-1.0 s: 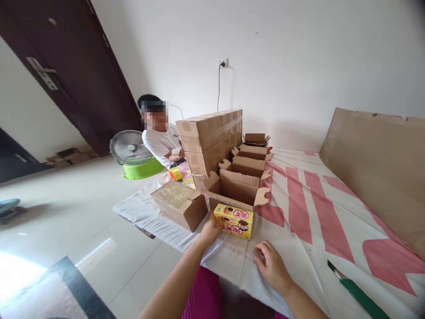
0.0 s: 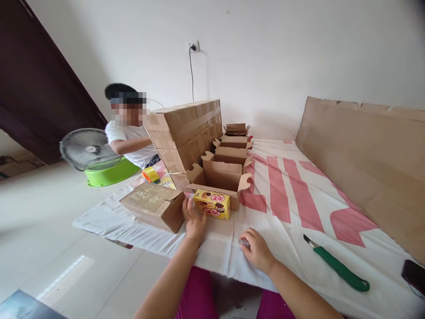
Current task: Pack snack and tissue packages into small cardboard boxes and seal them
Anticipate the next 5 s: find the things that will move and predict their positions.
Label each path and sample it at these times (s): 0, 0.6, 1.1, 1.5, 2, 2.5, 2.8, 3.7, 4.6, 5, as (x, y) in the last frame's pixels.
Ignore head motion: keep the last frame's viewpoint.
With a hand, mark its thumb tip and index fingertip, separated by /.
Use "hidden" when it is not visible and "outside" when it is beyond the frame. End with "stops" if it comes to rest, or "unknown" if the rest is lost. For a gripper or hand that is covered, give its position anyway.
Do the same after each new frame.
yellow snack box: (217, 202) (213, 195) (212, 187) stops
small taped cardboard box: (154, 206) (154, 206) (154, 206) (154, 206) (154, 206) (216, 222) (260, 240) (265, 245) (271, 240) (271, 241)
green utility knife: (337, 266) (337, 266) (337, 266) (337, 266) (337, 266) (337, 266) (337, 266) (258, 227) (315, 241) (332, 238)
right hand: (245, 245)/(241, 241) (244, 245)/(240, 243) (244, 245)/(241, 244) (244, 244)/(242, 244) (243, 245)/(241, 246) (247, 307)/(238, 266) (304, 267)/(300, 260) (270, 231)/(260, 219) (323, 244)/(312, 234) (340, 248)/(324, 227)

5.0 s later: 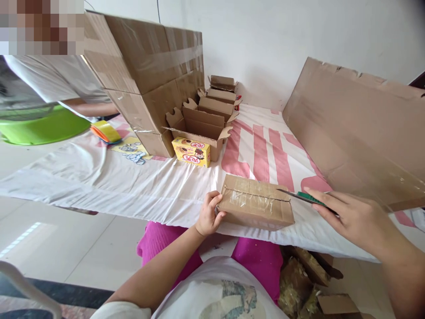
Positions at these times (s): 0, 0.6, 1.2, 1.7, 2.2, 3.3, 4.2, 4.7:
small taped cardboard box: (256, 203) (252, 205) (257, 204) (258, 205) (261, 205) (254, 202) (254, 202) (237, 194)
green utility knife: (309, 198) (256, 196) (329, 203) hidden hidden (292, 219) stops
left hand: (223, 213)/(222, 195) (223, 214)/(222, 195) (222, 215)/(221, 195) (219, 199)/(220, 189) (220, 198)/(220, 197) (220, 227)/(221, 229) (233, 237)/(240, 241) (199, 190)/(205, 180)
right hand: (315, 206)/(304, 190) (267, 199)/(258, 190) (326, 208)/(320, 199) unknown

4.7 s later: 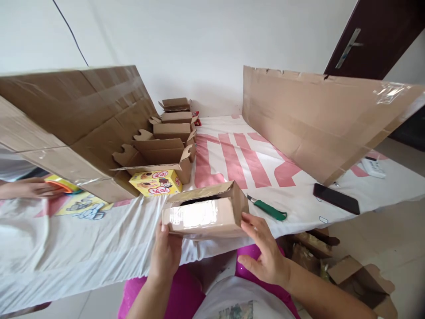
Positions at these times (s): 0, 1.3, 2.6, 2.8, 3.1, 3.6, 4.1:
small taped cardboard box: (205, 213) (215, 215) (212, 209) (206, 204) (188, 212) (148, 209) (148, 207)
blue snack packet: hidden (223, 214) (235, 183) (275, 169) (275, 200) (230, 230) (241, 230)
left hand: (166, 223)/(173, 210) (182, 241)/(194, 244) (185, 227)/(177, 189) (172, 218)/(170, 191) (147, 235)/(151, 191) (133, 233)/(120, 233) (216, 235)/(222, 224)
right hand: (241, 256)/(242, 224) (240, 209)/(242, 206) (258, 168)/(258, 170) (299, 161)/(302, 163) (292, 187)/(294, 187) (250, 216)/(248, 214) (258, 217)/(254, 212)

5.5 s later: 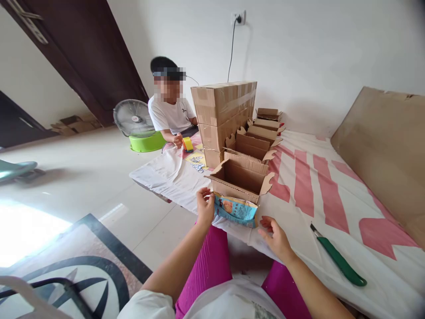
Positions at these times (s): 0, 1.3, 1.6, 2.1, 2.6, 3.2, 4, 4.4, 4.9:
left hand: (213, 193)/(209, 190) (225, 173)/(224, 160) (227, 172)/(227, 157) (228, 179)/(227, 165) (231, 180)/(233, 165) (232, 180)/(235, 166) (231, 181)/(230, 169) (224, 170)/(222, 161) (220, 166)/(221, 161)
right hand: (260, 228)/(262, 218) (261, 230)/(260, 226) (260, 230)/(259, 227) (260, 230)/(259, 230) (260, 230)/(259, 230) (260, 231)/(259, 230) (263, 228)/(260, 227) (240, 182)/(238, 177) (231, 171)/(229, 168)

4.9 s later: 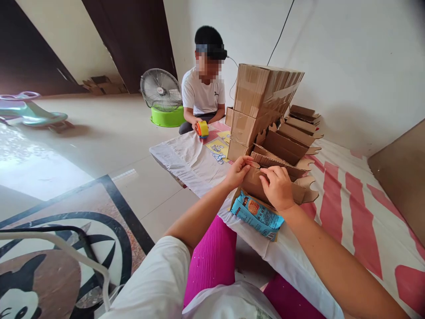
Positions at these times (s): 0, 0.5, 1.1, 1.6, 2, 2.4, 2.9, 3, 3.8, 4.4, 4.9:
small taped cardboard box: (267, 189) (267, 188) (268, 187) (268, 187) (269, 188) (270, 188) (271, 191) (272, 191) (273, 194) (275, 193) (281, 197)
left hand: (251, 166)/(253, 160) (251, 167)/(252, 162) (251, 166)/(252, 162) (252, 167)/(252, 163) (254, 168)/(254, 166) (253, 169)/(256, 166) (254, 169)/(256, 169) (255, 170)/(258, 170) (253, 168)/(255, 168) (262, 169)/(261, 153) (261, 178)/(263, 175)
right hand: (263, 175)/(260, 170) (262, 171)/(261, 174) (264, 175)/(261, 173) (263, 171)/(260, 174) (261, 179)/(261, 180) (257, 179)/(257, 177) (267, 187)/(264, 189) (269, 188)/(266, 190) (311, 216)/(311, 216) (292, 255)/(287, 249) (298, 245)/(294, 242)

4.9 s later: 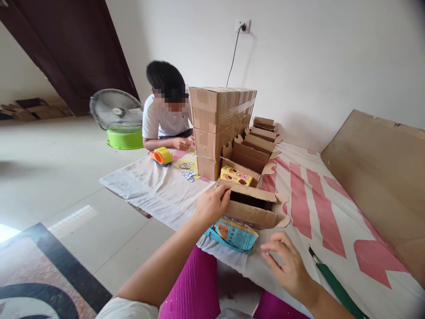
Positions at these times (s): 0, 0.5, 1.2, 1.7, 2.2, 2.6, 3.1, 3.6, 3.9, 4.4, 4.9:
small taped cardboard box: (249, 206) (247, 214) (246, 213) (245, 214) (244, 213) (249, 217) stops
left hand: (228, 192)/(230, 188) (226, 202)/(230, 195) (226, 209)/(232, 200) (227, 208)/(231, 202) (230, 210)/(235, 206) (233, 215)/(238, 209) (233, 214)/(239, 209) (234, 214)/(239, 209) (234, 214)/(239, 210) (234, 213)/(237, 208) (248, 215)/(242, 211)
right hand: (269, 252)/(263, 251) (269, 205)/(268, 205) (264, 190)/(266, 192) (260, 192)/(264, 196) (252, 197)/(255, 200) (262, 202)/(254, 197) (256, 212)/(253, 216) (257, 209)/(253, 210) (254, 216)/(250, 219) (246, 212)/(245, 218) (245, 209)/(245, 211)

